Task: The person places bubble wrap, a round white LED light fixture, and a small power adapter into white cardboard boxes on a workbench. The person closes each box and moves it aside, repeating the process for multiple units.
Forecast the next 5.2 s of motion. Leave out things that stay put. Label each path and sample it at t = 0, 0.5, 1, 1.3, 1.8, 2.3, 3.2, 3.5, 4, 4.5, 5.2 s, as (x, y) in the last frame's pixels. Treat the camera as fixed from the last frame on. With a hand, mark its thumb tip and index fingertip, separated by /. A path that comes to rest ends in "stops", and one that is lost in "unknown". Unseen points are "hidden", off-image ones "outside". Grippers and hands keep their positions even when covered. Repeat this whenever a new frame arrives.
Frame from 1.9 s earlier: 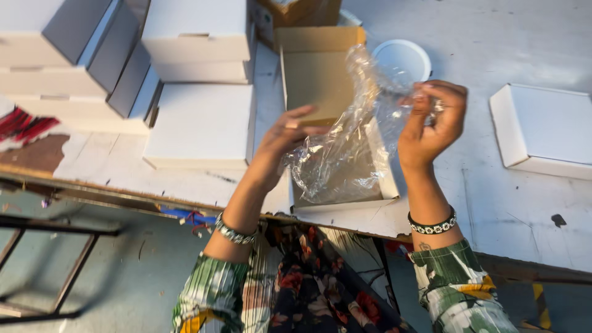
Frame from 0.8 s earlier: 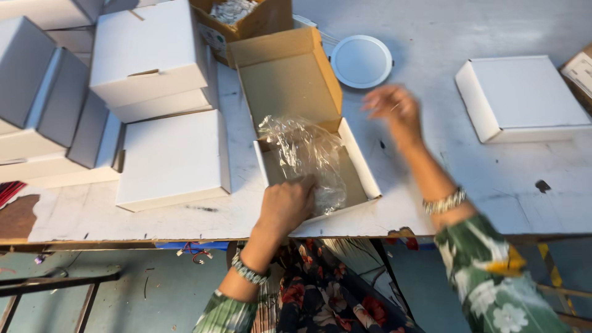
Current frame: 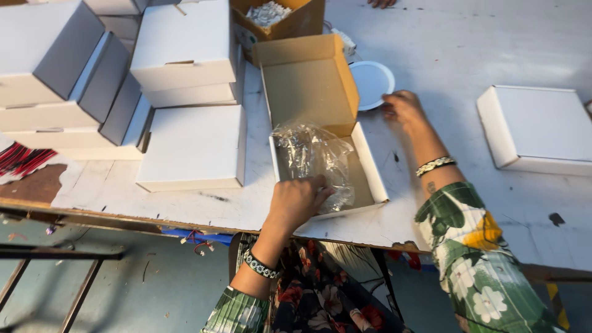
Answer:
clear plastic bag: (314, 165) (309, 161) (310, 153) (267, 188) (283, 170) (264, 165) (355, 141) (303, 184) (303, 191) (306, 179) (293, 171)
round white LED light: (368, 85) (420, 106) (392, 212) (411, 183) (385, 192) (347, 210) (349, 127) (301, 181) (304, 188) (302, 174) (293, 171)
small white power adapter: (344, 43) (365, 87) hidden hidden hidden (373, 212) (386, 188) (346, 151) (358, 156) (366, 158) (282, 203)
left hand: (333, 191)/(321, 187) (319, 181)/(317, 180) (342, 145)/(337, 138) (333, 172)/(332, 163) (341, 166)/(342, 141) (365, 185)/(368, 156) (351, 226)/(359, 218) (316, 209)/(319, 202) (337, 224)/(333, 208) (328, 212)/(325, 208) (268, 208)/(267, 193)
right hand: (383, 96)/(385, 98) (454, 116)/(442, 115) (402, 237)/(436, 200) (409, 215)/(461, 198) (384, 226)/(426, 202) (357, 235)/(395, 202) (349, 158)/(371, 129) (339, 207)/(324, 199) (372, 134)/(379, 132) (388, 153)/(401, 121) (312, 204)/(294, 194)

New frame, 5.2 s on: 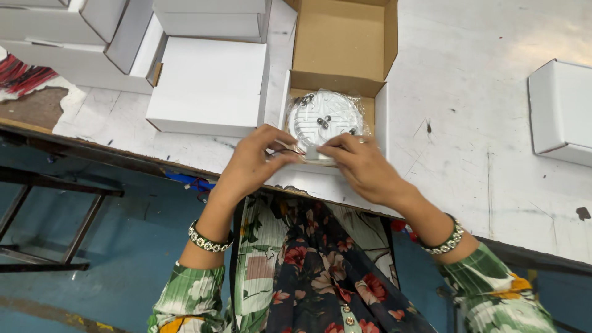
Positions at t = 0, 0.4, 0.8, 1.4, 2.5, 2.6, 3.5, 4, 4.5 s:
white cardboard box: (337, 106) (337, 106) (337, 106) (330, 115) (326, 115) (326, 115) (336, 123) (340, 127) (333, 132)
small white power adapter: (319, 154) (333, 159) (332, 162) (340, 163) (339, 159) (339, 159) hidden hidden hidden
left hand: (293, 160)/(294, 143) (289, 148)/(292, 148) (297, 137)/(301, 137) (298, 147)/(301, 135) (289, 146)/(284, 143) (286, 161)/(284, 154) (278, 79)/(288, 69) (281, 155)/(294, 126) (288, 194)/(294, 164)
right hand: (339, 163)/(321, 149) (344, 175)/(345, 162) (349, 174)/(350, 161) (369, 173)/(375, 166) (369, 170)/(370, 156) (382, 153)/(382, 145) (462, 72)/(432, 61) (398, 147)/(404, 143) (385, 183)/(382, 174)

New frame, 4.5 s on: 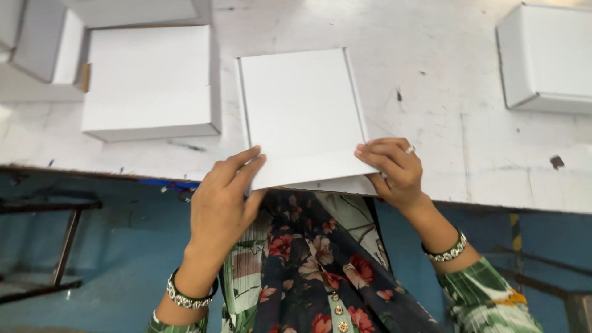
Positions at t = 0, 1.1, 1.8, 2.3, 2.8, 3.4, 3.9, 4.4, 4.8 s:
white cardboard box: (302, 116) (300, 95) (301, 98) (297, 97) (300, 95) (299, 94) (305, 92) (310, 92) (303, 95)
left hand: (260, 189)/(261, 157) (258, 140)/(253, 139) (309, 200)/(276, 149) (306, 164)/(273, 117) (239, 158)/(214, 122) (226, 143)/(234, 130) (300, 161)/(270, 128) (309, 170)/(292, 135) (260, 183)/(249, 148)
right hand: (363, 162)/(359, 154) (366, 134)/(368, 129) (358, 121)/(370, 120) (346, 128)/(354, 126) (350, 133)/(357, 127) (349, 146)/(352, 139) (352, 123)/(363, 123) (358, 129)/(363, 126) (356, 131)/(360, 127)

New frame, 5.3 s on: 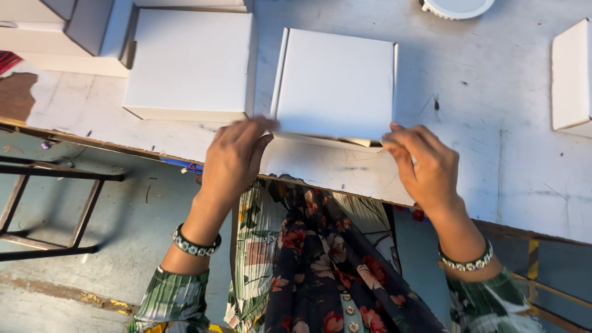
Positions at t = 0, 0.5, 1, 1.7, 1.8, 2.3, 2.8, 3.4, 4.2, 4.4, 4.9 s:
left hand: (267, 143)/(265, 127) (367, 174)/(359, 132) (321, 190)/(321, 166) (287, 131)/(284, 124) (286, 134)/(279, 118) (342, 119)/(352, 97) (336, 110)/(344, 99) (292, 165)/(290, 148) (282, 147)/(284, 134) (296, 166)/(282, 129) (282, 153)/(269, 139)
right hand: (386, 142)/(390, 136) (386, 130)/(392, 125) (384, 136)/(389, 131) (385, 138)/(383, 127) (389, 131)/(388, 122) (413, 92)/(421, 98) (408, 99)/(414, 100) (393, 137)/(390, 132) (383, 146)/(382, 138) (378, 155)/(378, 140) (395, 138)/(394, 137)

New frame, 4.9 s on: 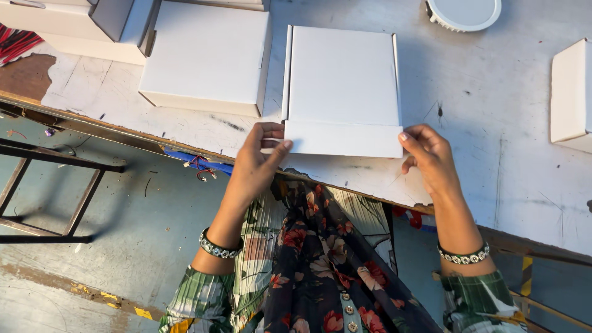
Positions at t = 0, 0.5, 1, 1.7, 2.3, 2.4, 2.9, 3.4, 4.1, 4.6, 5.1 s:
white cardboard box: (342, 88) (341, 85) (334, 86) (328, 132) (371, 145) (413, 137) outside outside stops
white cardboard box: (206, 57) (206, 57) (206, 57) (206, 57) (206, 57) (206, 57) (206, 57) (206, 57) (310, 114) (348, 159) (343, 127)
left hand: (290, 144)/(278, 130) (287, 144)/(279, 128) (288, 153)/(267, 102) (290, 155)/(283, 126) (326, 196)/(318, 161) (331, 198)/(324, 157) (320, 177)/(322, 160) (262, 141)/(255, 128) (258, 146)/(240, 117) (259, 145)/(262, 120) (284, 149)/(272, 118)
right hand: (401, 136)/(399, 135) (400, 140)/(400, 136) (384, 153)/(399, 105) (430, 174)/(432, 148) (425, 189)/(438, 160) (448, 184)/(467, 150) outside unknown

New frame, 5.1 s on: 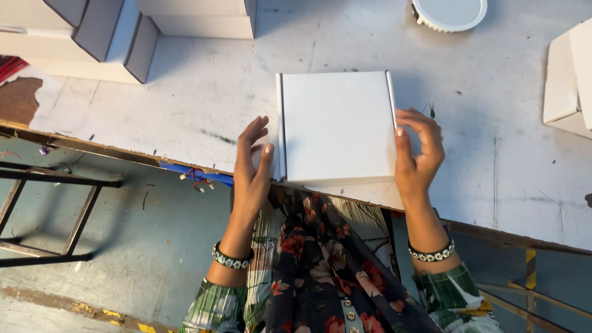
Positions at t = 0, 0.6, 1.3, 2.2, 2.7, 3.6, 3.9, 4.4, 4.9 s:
clear plastic bag: hidden hidden hidden (337, 108) (331, 112) (364, 103) (345, 114) (327, 90) (331, 71)
white cardboard box: (337, 127) (341, 111) (334, 142) (346, 89) (336, 91) (341, 90) stops
clear plastic bag: hidden hidden hidden (337, 108) (331, 112) (364, 103) (345, 114) (327, 90) (331, 71)
left hand: (278, 151)/(264, 120) (298, 183)/(301, 145) (292, 198)/(276, 155) (307, 170)/(298, 156) (296, 171)/(285, 157) (323, 126)/(327, 86) (306, 133)/(307, 116) (305, 127)/(293, 106) (336, 135)/(325, 117)
right hand: (397, 129)/(397, 123) (363, 181)/(379, 143) (373, 206)/(383, 180) (349, 63)/(356, 15) (365, 149)/(353, 123) (409, 107)/(406, 98) (409, 103)/(405, 92) (364, 140)/(373, 112) (338, 158)/(339, 112)

